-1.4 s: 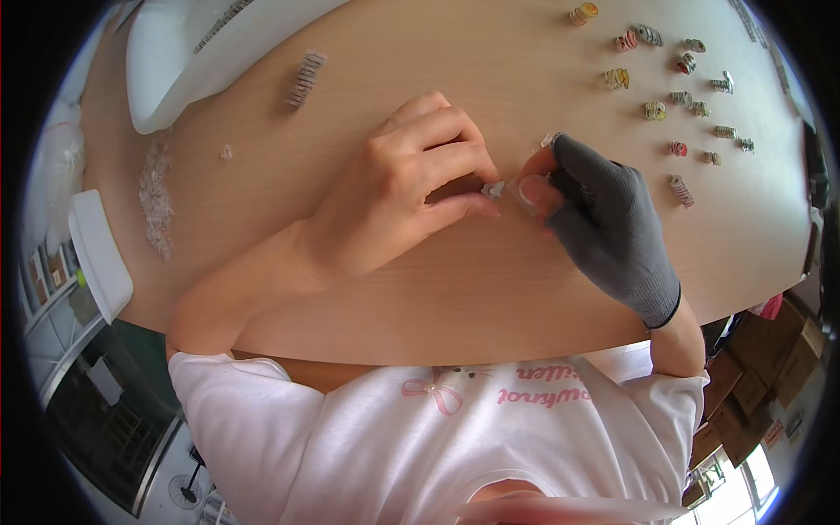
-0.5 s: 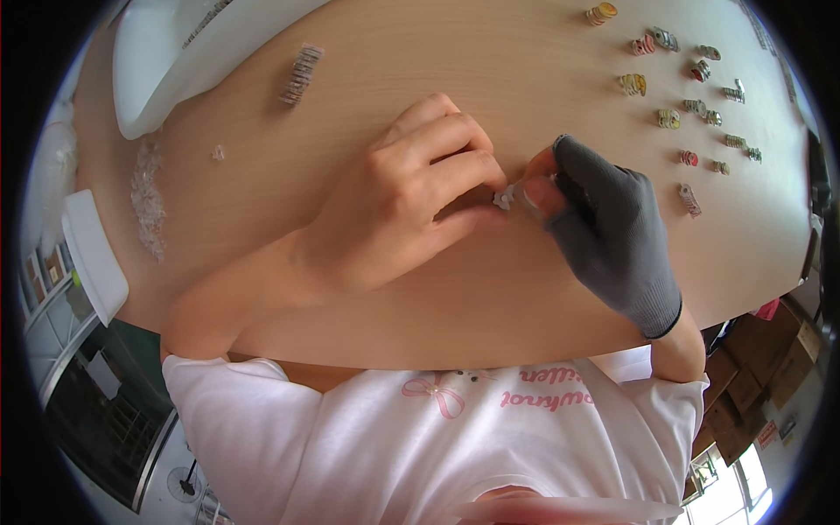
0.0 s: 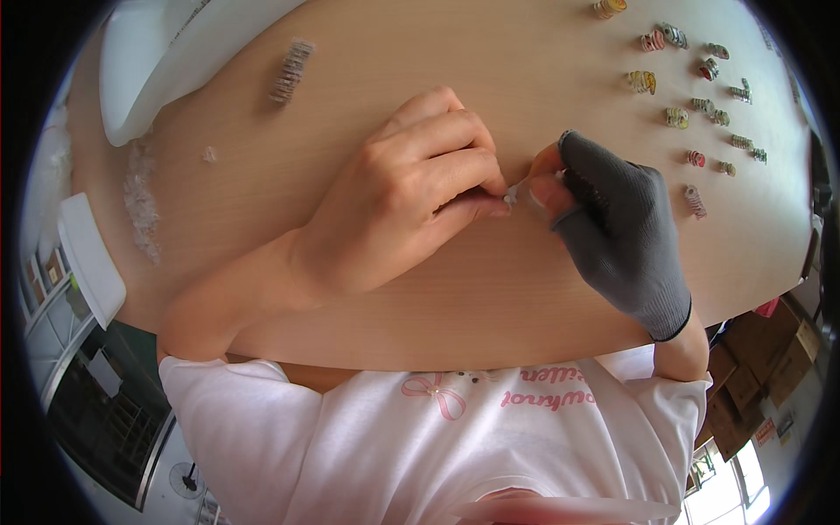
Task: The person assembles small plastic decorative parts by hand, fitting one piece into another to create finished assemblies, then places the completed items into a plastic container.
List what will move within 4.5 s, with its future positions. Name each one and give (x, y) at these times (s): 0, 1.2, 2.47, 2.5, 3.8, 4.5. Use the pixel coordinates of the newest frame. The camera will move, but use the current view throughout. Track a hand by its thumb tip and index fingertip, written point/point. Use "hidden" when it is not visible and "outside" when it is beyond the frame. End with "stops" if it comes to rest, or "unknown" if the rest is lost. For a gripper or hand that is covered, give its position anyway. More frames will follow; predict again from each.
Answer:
clear plastic scraper with red label: (530, 192) (525, 176) hidden hidden (566, 198) hidden
small white-backed charm: (509, 197) (512, 185) (515, 145) (515, 143) (481, 93) (635, 184)
left hand: (483, 208)/(489, 188) (484, 192)/(488, 179) (490, 155)/(500, 147) (492, 153)/(502, 146) (486, 124)/(512, 84) (580, 174)/(657, 162)
right hand: (547, 185)/(549, 188) (547, 179)/(561, 182) (543, 177)/(549, 163) (541, 174)/(548, 164) (526, 196)/(554, 193) (615, 243)/(659, 219)

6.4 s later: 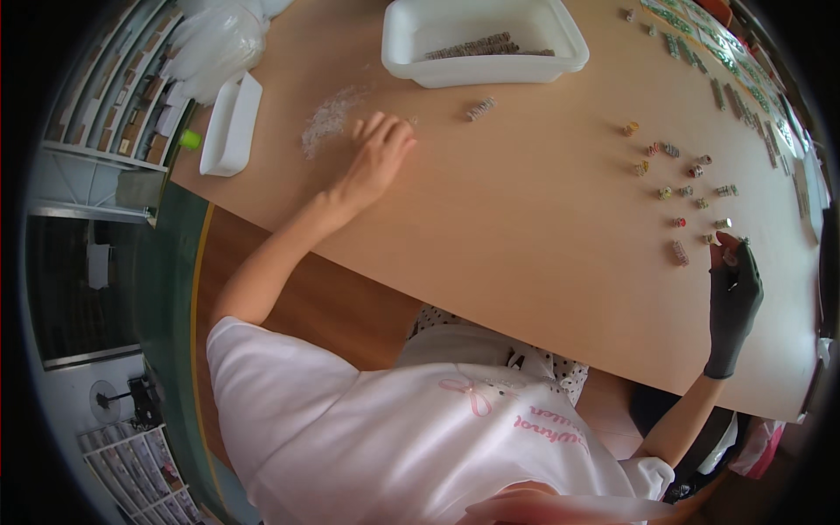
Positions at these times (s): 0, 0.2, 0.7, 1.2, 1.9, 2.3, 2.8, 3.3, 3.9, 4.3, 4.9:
stack of assorted charms: (480, 109) (480, 109) (496, 115) (525, 157) (522, 140) stops
left hand: (413, 145)/(406, 142) (355, 101)/(349, 98) (490, 128)/(495, 115) (520, 172)/(545, 159) (515, 240)/(524, 234) (538, 221)/(554, 194) (545, 195)/(559, 186) (534, 188)/(556, 190) (508, 197)/(535, 186) (495, 189)/(513, 179) (487, 199)/(511, 178)
right hand: (718, 245)/(723, 235) (633, 199)/(637, 183) (502, 125)/(504, 114) (583, 213)/(584, 199) (593, 223)/(597, 209) (579, 217)/(580, 205) (599, 210)/(594, 200) (589, 198)/(592, 184) (575, 212)/(584, 207) (583, 211)/(588, 201) (595, 226)/(594, 215)

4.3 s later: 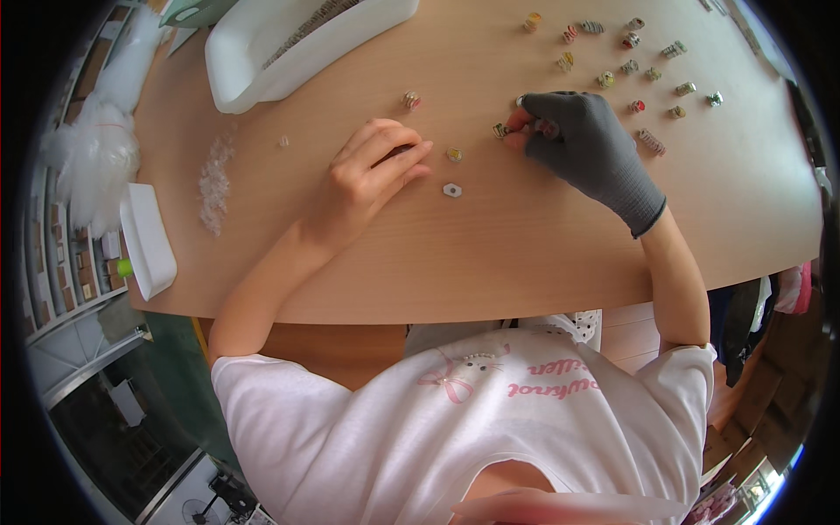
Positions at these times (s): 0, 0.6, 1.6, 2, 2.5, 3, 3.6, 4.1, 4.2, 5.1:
clear plastic scraper with red label: (546, 129) (557, 131) (603, 174) (608, 188) (615, 208) (637, 229) (660, 253) (633, 255) (630, 260) (627, 251)
red curved charm with white back: hidden hidden hidden hidden (582, 203) (587, 212) (574, 212) (560, 208) (559, 210) (557, 198)
brown cake charm: (451, 190) (451, 190) (478, 210) (468, 209) stops
left hand: (413, 161)/(425, 143) (408, 178)/(420, 146) (463, 214)/(471, 200) (544, 279)/(558, 265) (495, 254)/(505, 235) (515, 235)/(497, 187) (534, 254)/(527, 215) (548, 230)/(557, 195) (545, 224)/(558, 196) (535, 193)/(553, 179)
right hand: (524, 140)/(525, 125) (544, 153)/(538, 139) (581, 188)/(591, 173) (594, 197)/(595, 182) (593, 219)/(602, 206) (593, 217)/(605, 212) (642, 259)/(645, 240) (613, 264)/(621, 247) (613, 267)/(621, 251) (616, 260)/(624, 242)

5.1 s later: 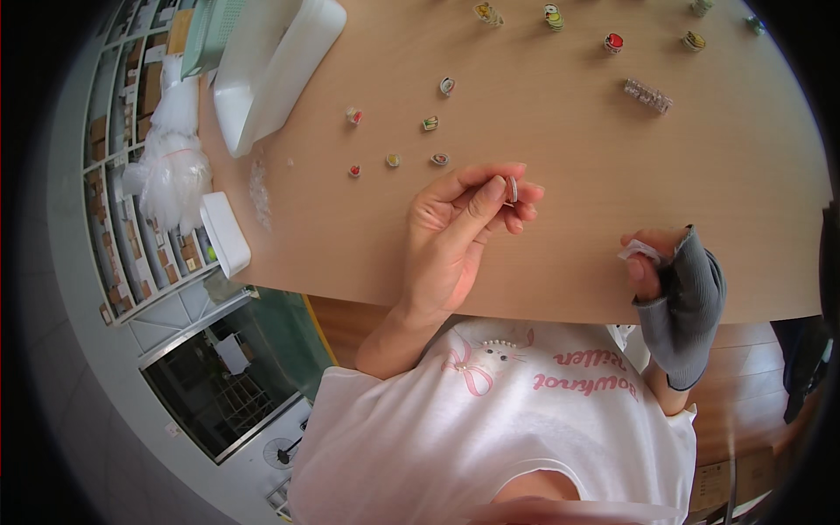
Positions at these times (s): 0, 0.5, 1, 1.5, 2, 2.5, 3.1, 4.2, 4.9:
clear plastic scraper with red label: (639, 251) (630, 246) (632, 246) (630, 250) (632, 258) (634, 265) (605, 242) (587, 246) (569, 257)
red curved charm with white back: (512, 190) (514, 215) (525, 186) (535, 212) (566, 232) (557, 228) (549, 223) (547, 237) (549, 251)
left hand: (487, 186)/(515, 165) (504, 205)/(529, 185) (496, 186)/(537, 160) (528, 218)/(557, 187) (554, 234)/(563, 206) (538, 231)/(538, 216) (539, 227)/(529, 218) (538, 246)/(535, 230) (541, 262)/(530, 240)
right hand: (624, 261)/(634, 239) (620, 259)/(621, 238) (623, 256)/(622, 236) (642, 257)/(621, 217) (594, 262)/(586, 224) (624, 272)/(636, 264) (595, 259)/(608, 232) (596, 256)/(597, 250) (578, 266)/(581, 245)

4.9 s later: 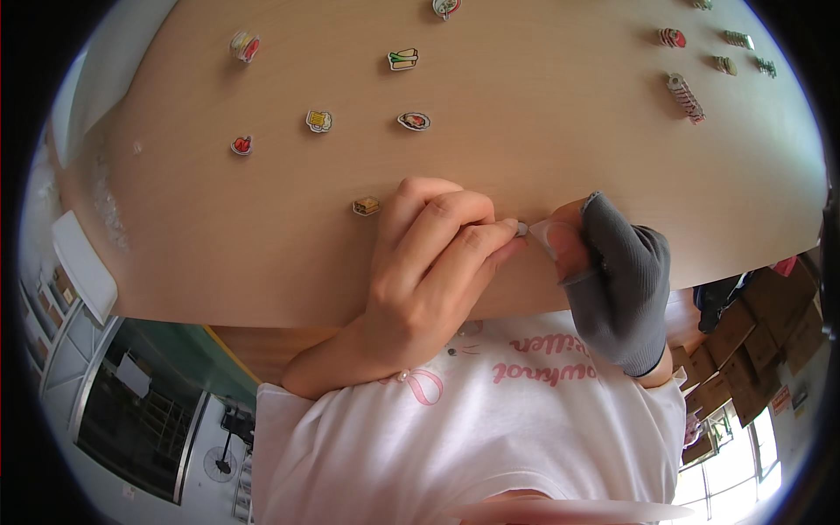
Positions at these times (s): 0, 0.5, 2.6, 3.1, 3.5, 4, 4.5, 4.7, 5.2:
clear plastic scraper with red label: (545, 235) (544, 233) (557, 212) (571, 214) (581, 215) (592, 217) (552, 235) (535, 230) (523, 229)
red curved charm with white back: (520, 228) (519, 228) hidden (513, 176) stops
oval dish charm: (413, 121) (413, 121) (413, 121) (413, 121) (416, 102) (463, 158) (500, 210) (504, 210) (498, 217)
left hand: (503, 239)/(508, 222) (501, 240)/(507, 221) (493, 218)/(512, 191) (495, 186)/(512, 162) (419, 116)/(419, 93) (489, 214)/(509, 204) (489, 233)/(509, 209) (488, 225)/(498, 211) (479, 228)/(485, 214)
right hand: (553, 245)/(563, 224) (550, 246)/(556, 227) (517, 241)/(534, 238) (607, 161)/(630, 177) (634, 175)/(641, 168) (584, 226)/(595, 208) (556, 246)/(568, 238) (544, 237)/(561, 234) (537, 229)/(547, 226)

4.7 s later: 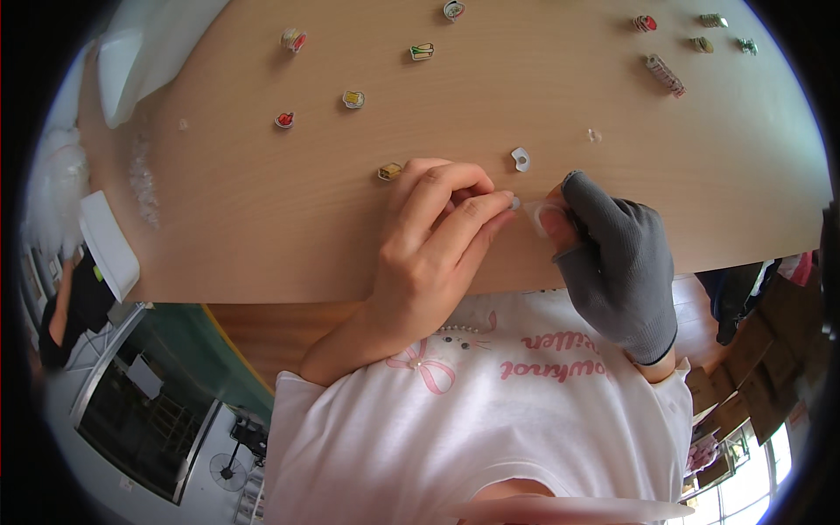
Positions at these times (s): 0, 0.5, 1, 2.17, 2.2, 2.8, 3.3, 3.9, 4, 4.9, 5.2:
clear plastic scraper with red label: (541, 215) (530, 215) (524, 208) (544, 205) (543, 206) (532, 213) (528, 215) (515, 216) (515, 217) (519, 219) (531, 221)
oval dish charm: (513, 202) (504, 205) (513, 204) (518, 198) (519, 199) (507, 202) (501, 202) (495, 202) (497, 202) (503, 205) (509, 205)
left hand: (498, 214)/(506, 196) (490, 217)/(494, 199) (494, 212)/(498, 201) (501, 209)/(502, 195) (500, 210)/(501, 196) (487, 214)/(499, 194) (483, 214)/(488, 193) (480, 213)/(485, 196) (480, 213)/(485, 196) (490, 220)/(493, 200) (492, 216)/(496, 200)
right hand: (550, 223)/(565, 218) (544, 215)/(552, 212) (552, 212)/(548, 201) (547, 213)/(568, 215) (545, 213)/(567, 214) (535, 221)/(550, 214) (536, 221)/(550, 216) (529, 208)/(539, 207) (525, 210)/(538, 211) (532, 213)/(543, 223) (534, 222)/(552, 225)

